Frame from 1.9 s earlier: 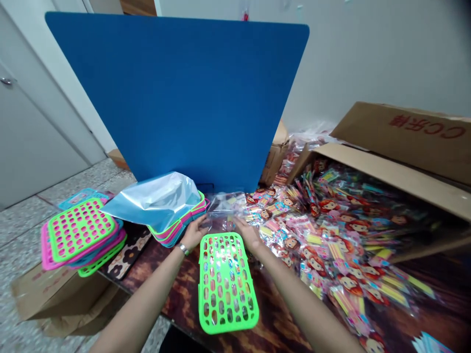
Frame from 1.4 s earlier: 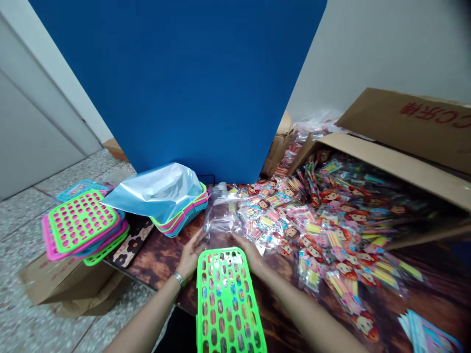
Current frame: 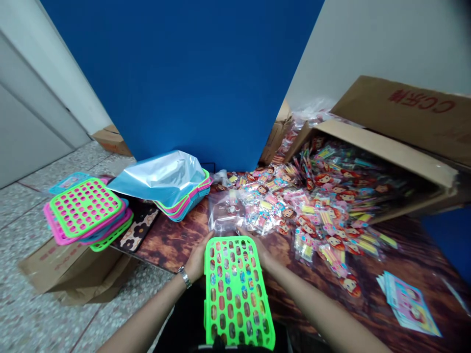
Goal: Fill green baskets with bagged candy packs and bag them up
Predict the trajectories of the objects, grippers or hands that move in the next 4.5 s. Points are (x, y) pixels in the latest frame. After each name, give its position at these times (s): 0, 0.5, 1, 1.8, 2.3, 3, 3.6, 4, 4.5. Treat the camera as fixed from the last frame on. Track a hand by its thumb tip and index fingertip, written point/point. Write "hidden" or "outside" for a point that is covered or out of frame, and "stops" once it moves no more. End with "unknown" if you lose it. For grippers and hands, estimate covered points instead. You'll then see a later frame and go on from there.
green lidded basket filled with candy packs: (236, 291) (234, 286) (235, 280) (234, 282) (234, 282) (237, 285) (238, 291) stops
clear plastic bag: (229, 216) (232, 218) (231, 215) (230, 216) (233, 222) (243, 221) (243, 222) (238, 236) (240, 237)
left hand: (215, 251)/(215, 233) (211, 256)/(213, 242) (206, 239)/(209, 233) (209, 233)/(209, 239) (202, 257)/(211, 248) (206, 253)/(207, 245) (212, 263)/(216, 248) (208, 280)/(214, 261) (208, 294)/(212, 264)
right hand: (238, 232)/(231, 231) (249, 255)/(242, 236) (251, 236)/(245, 234) (250, 230)/(249, 237) (257, 256)/(253, 257) (271, 255)/(267, 245) (267, 261)/(243, 260) (260, 287)/(242, 282) (284, 258)/(257, 255)

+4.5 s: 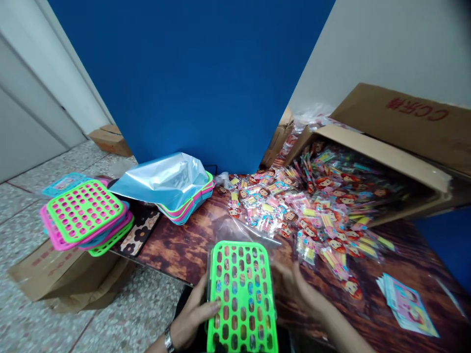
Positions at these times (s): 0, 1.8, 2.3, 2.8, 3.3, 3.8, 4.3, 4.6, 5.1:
green lidded basket filled with candy packs: (241, 296) (244, 296) (242, 297) (240, 288) (239, 258) (239, 263) (229, 252) stops
clear plastic bag: (245, 240) (240, 242) (238, 249) (232, 244) (235, 232) (233, 235) (233, 228) (238, 235) (235, 241)
left hand: (215, 300)/(217, 268) (215, 306)/(221, 275) (218, 310)/(218, 274) (220, 317)/(219, 277) (225, 312)/(214, 254) (221, 292)/(205, 250) (211, 278)/(218, 262) (213, 280)/(219, 262) (214, 286)/(213, 263)

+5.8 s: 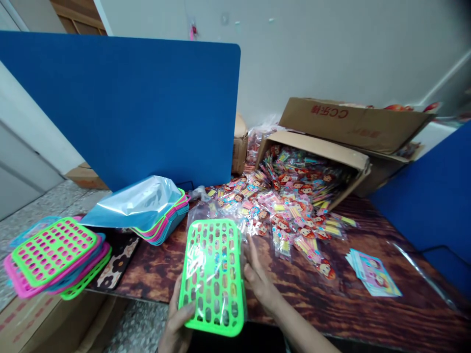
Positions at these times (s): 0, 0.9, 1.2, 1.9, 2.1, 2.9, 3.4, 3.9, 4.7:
green lidded basket filled with candy packs: (213, 276) (214, 253) (210, 250) (211, 251) (207, 244) stops
clear plastic bag: (214, 263) (213, 255) (210, 253) (210, 255) (208, 255) (208, 253) (208, 252) (209, 252) (206, 247)
cartoon picture card: (378, 276) (378, 276) (378, 276) (378, 276) (378, 276) (378, 276) (378, 273) (328, 284) (220, 306)
left hand: (191, 301)/(186, 274) (191, 290)/(192, 274) (191, 282)/(189, 264) (198, 290)/(189, 273) (192, 292)/(189, 276) (192, 296)/(184, 278) (200, 294)/(209, 292) (202, 287)/(208, 278) (203, 275)/(207, 266)
right hand: (249, 266)/(248, 238) (230, 260)/(230, 241) (225, 253)/(226, 236) (225, 281)/(225, 246) (226, 275)/(212, 267) (222, 275)/(213, 266) (377, 275)/(402, 284) unknown

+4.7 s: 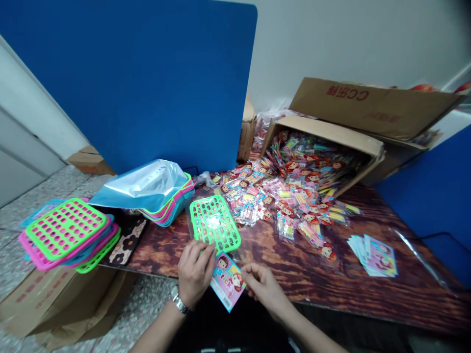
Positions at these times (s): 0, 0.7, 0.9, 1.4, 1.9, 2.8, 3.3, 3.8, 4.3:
cartoon picture card: (227, 281) (233, 278) (235, 277) (223, 250) (220, 243) (210, 224) stops
left hand: (212, 254)/(216, 246) (215, 251)/(218, 246) (214, 252)/(217, 247) (215, 252)/(218, 247) (214, 253)/(219, 248) (214, 256)/(219, 250) (211, 268)/(220, 260) (196, 239)/(187, 229) (203, 240)/(206, 232)
right hand: (239, 269)/(241, 277) (248, 271)/(248, 277) (249, 268)/(250, 274) (241, 251)/(241, 251) (225, 281)/(219, 259) (214, 256)/(206, 236) (237, 292)/(224, 285) (231, 238)/(235, 216) (231, 239)/(228, 226)

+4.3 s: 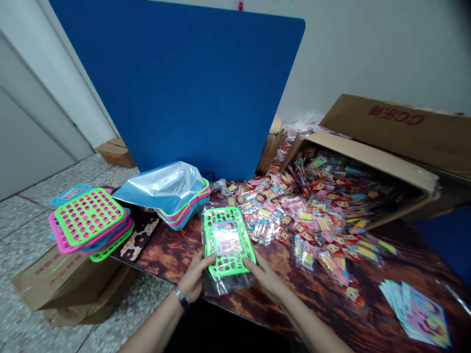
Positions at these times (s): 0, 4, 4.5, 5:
green lidded basket filled with candy packs: (229, 241) outside hidden hidden
clear plastic bag: (228, 248) outside hidden hidden
cartoon picture card: (227, 237) outside hidden hidden
right hand: (247, 258)/(242, 241) outside outside (187, 231)/(182, 228)

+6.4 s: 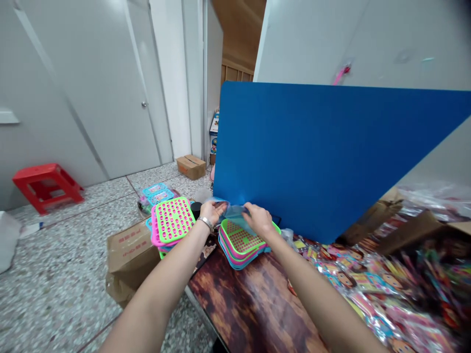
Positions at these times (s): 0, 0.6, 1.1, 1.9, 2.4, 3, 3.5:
stack of clear plastic bags: (231, 208) (241, 201) (238, 213) stops
left hand: (215, 194)/(218, 195) (217, 199)/(217, 201) (220, 220)/(222, 222) (224, 245)/(222, 240) (229, 236)/(223, 238) stops
right hand: (245, 209)/(245, 203) (237, 210)/(231, 207) (231, 242)/(237, 239) (236, 261)/(236, 259) (232, 259)/(234, 263) (272, 228)/(275, 242) (272, 230)/(275, 232)

